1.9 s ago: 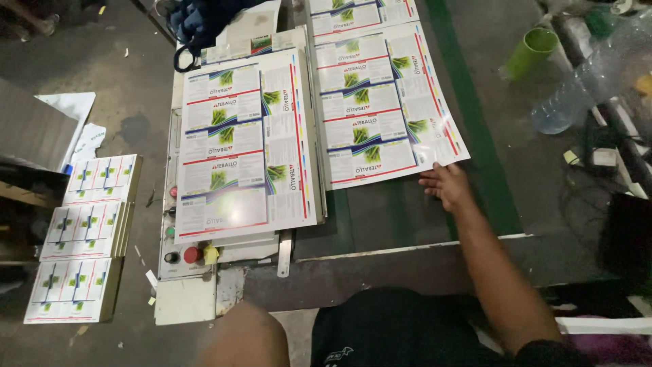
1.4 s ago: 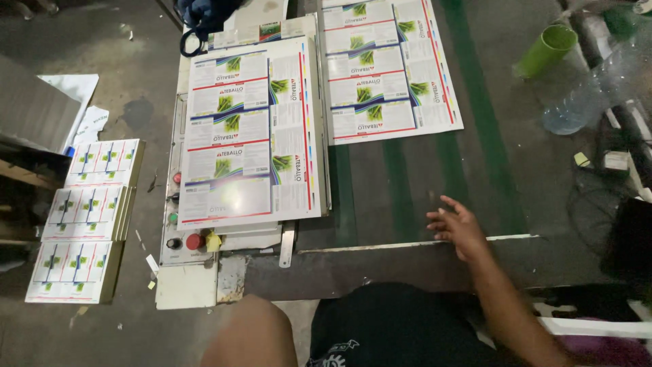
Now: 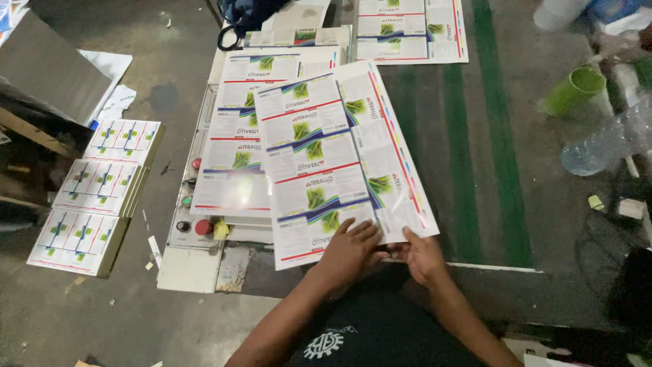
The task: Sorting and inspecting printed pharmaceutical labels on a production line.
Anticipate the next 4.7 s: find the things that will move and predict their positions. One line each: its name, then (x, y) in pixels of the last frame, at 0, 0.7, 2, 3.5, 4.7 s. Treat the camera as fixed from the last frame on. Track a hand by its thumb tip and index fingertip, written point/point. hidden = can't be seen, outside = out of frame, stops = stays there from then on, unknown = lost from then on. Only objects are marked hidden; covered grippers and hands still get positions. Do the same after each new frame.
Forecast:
printed label sheet: (341, 163) (414, 101) outside outside hidden
printed label sheet: (239, 133) (239, 133) (384, 151) (412, 24) (412, 24)
printed label sheet: hidden hidden (257, 130) (321, 158) (416, 140)
printed label sheet: hidden hidden hidden (231, 127) (268, 126)
left hand: (379, 254)/(380, 233) (306, 218)/(303, 207) (322, 214)/(317, 200) (382, 244)/(380, 237) (296, 214)/(296, 211)
right hand: (405, 231)/(398, 225) (459, 167)/(457, 163) (454, 220)/(449, 217) (390, 239)/(377, 231) (463, 217)/(459, 211)

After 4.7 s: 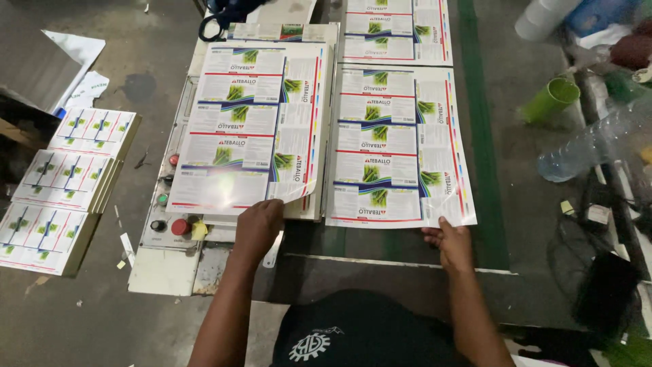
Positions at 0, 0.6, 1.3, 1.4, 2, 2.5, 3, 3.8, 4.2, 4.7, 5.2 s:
printed label sheet: (399, 143) (402, 51) (402, 51) (402, 51) (402, 51) (402, 51) (402, 51) hidden hidden hidden hidden
printed label sheet: (253, 124) (300, 158) (389, 173) (399, 175) (405, 172) (397, 132) (379, 44) stops
printed label sheet: hidden (250, 133) (250, 133) (250, 133) (250, 133) (249, 130) (319, 184) (388, 182) (405, 179) (398, 167) (396, 120)
left hand: (279, 213)/(279, 211) (346, 236)/(346, 229) (304, 227)/(291, 201) (295, 229)/(286, 203) (284, 220)/(280, 214) (268, 194)/(266, 196) (375, 257)/(372, 249) (298, 225)/(281, 197) (285, 216)/(281, 207) (283, 215)/(277, 217) (280, 217)/(284, 209)
right hand: (441, 218)/(438, 212) (396, 237)/(390, 226) (458, 245)/(454, 240) (469, 251)/(466, 244) (457, 255)/(452, 250) (447, 207)/(444, 201) (380, 252)/(372, 242) (469, 252)/(466, 244) (480, 264)/(478, 256) (460, 249)/(458, 242) (453, 188)/(450, 185)

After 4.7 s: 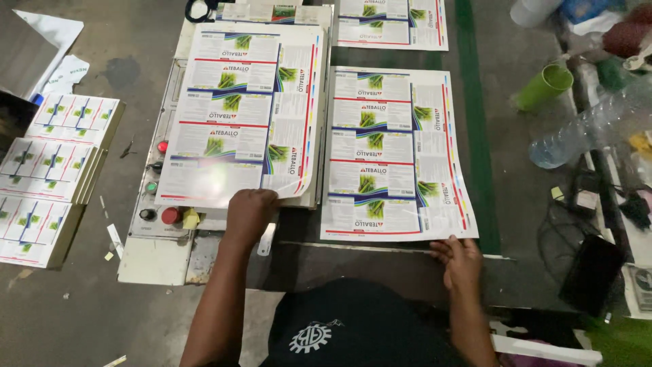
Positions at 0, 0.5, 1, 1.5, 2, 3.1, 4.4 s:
printed label sheet: (395, 153) (392, 105) (383, 50) (383, 50) (383, 50) (383, 50) hidden
printed label sheet: (244, 112) (231, 114) (220, 110) (253, 161) (389, 123) (379, 77) outside
printed label sheet: hidden hidden hidden (191, 125) (191, 125) (235, 104) (388, 146)
left hand: (276, 203)/(271, 206) (273, 205)/(278, 198) (272, 202)/(271, 196) (367, 225)/(367, 217) (308, 201)/(296, 181) (261, 198)/(261, 193) (288, 212)/(268, 179)
right hand: (451, 236)/(449, 230) (445, 177)/(442, 174) (445, 138)/(440, 136) (382, 207)/(362, 205) (462, 206)/(462, 195) (427, 149)/(425, 144) (444, 220)/(440, 215)

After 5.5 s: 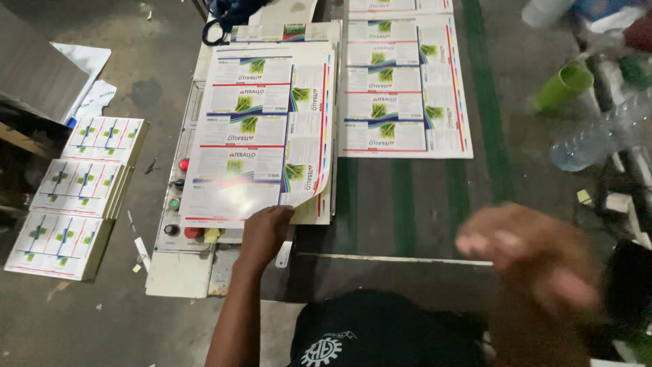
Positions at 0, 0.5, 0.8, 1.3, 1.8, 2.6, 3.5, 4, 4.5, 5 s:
printed label sheet: (263, 138) (252, 141) (239, 143) (259, 157) (391, 142) (409, 56) outside stops
printed label sheet: hidden hidden hidden (201, 163) (201, 163) (271, 122) (388, 141) (420, 120) (413, 45) (413, 45)
printed label sheet: hidden hidden hidden hidden hidden hidden (264, 128) (264, 128) (265, 125) (320, 165)
left hand: (289, 216)/(292, 212) (283, 217)/(286, 211) (275, 210)/(277, 204) (342, 231)/(345, 223) (357, 223)/(358, 213) (292, 220)/(294, 211) (322, 222)/(318, 204) (300, 226)/(296, 213) (282, 207)/(282, 204) (379, 252)/(373, 244)

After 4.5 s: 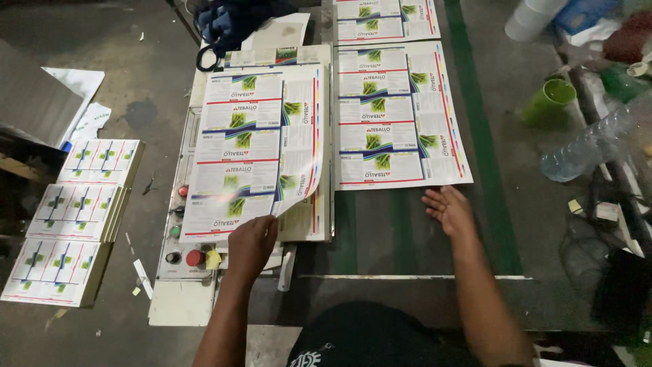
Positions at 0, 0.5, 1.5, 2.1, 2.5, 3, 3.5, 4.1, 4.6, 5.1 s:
printed label sheet: (255, 151) (308, 194) (401, 195) (378, 82) (378, 82) (378, 82) (378, 82) (378, 82) (378, 82) hidden
printed label sheet: hidden (216, 156) (251, 160) (254, 157) (299, 186) (370, 189) (415, 197) (400, 152) (381, 72) (381, 72)
printed label sheet: hidden hidden hidden hidden (213, 181) (213, 181) (240, 175) (242, 190) (287, 211) (355, 191)
left hand: (275, 226)/(275, 223) (371, 269)/(365, 261) (283, 235)/(284, 233) (255, 211)/(254, 207) (358, 261)/(358, 250) (313, 248)/(306, 224) (282, 234)/(280, 233) (294, 234)/(294, 231) (360, 267)/(353, 261) (318, 251)/(315, 236)
right hand: (445, 185)/(440, 184) (381, 253)/(366, 251) (457, 259)/(454, 252) (442, 217)/(443, 210) (378, 260)/(368, 249) (443, 248)/(442, 238) (477, 270)/(478, 261) (450, 218)/(447, 214) (373, 266)/(365, 257) (433, 244)/(427, 242)

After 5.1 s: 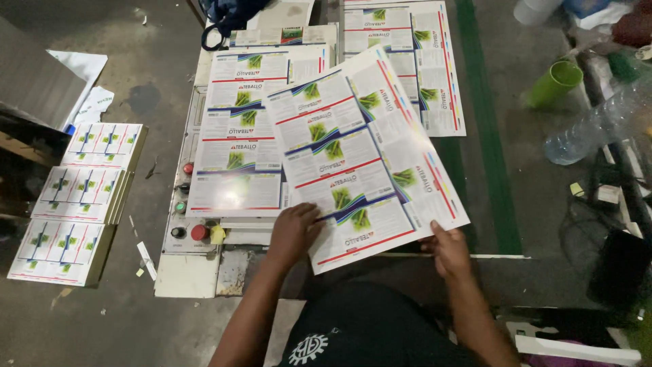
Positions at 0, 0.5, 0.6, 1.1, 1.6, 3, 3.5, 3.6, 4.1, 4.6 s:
printed label sheet: (362, 161) (409, 163) (410, 163) (410, 161) (410, 157) outside stops
printed label sheet: (244, 133) (244, 133) (244, 133) (258, 130) (258, 128) (273, 38) (347, 100) (379, 105) (399, 78) (425, 33)
printed label sheet: hidden hidden hidden hidden hidden (214, 79) (214, 79) (214, 79) (256, 71) (294, 83)
left hand: (322, 227)/(319, 212) (301, 219)/(295, 202) (297, 220)/(294, 203) (288, 215)/(290, 214) (291, 218)/(297, 211) (332, 202)/(333, 189) (329, 212)/(329, 202) (320, 210)/(309, 190) (295, 210)/(297, 202) (282, 201)/(284, 197)
right hand: (434, 223)/(429, 222) (465, 234)/(464, 227) (466, 236)/(464, 230) (456, 239)/(453, 235) (455, 235)/(453, 230) (374, 198)/(368, 181) (440, 194)/(441, 185) (455, 190)/(456, 182) (455, 159)/(455, 153) (443, 160)/(443, 154)

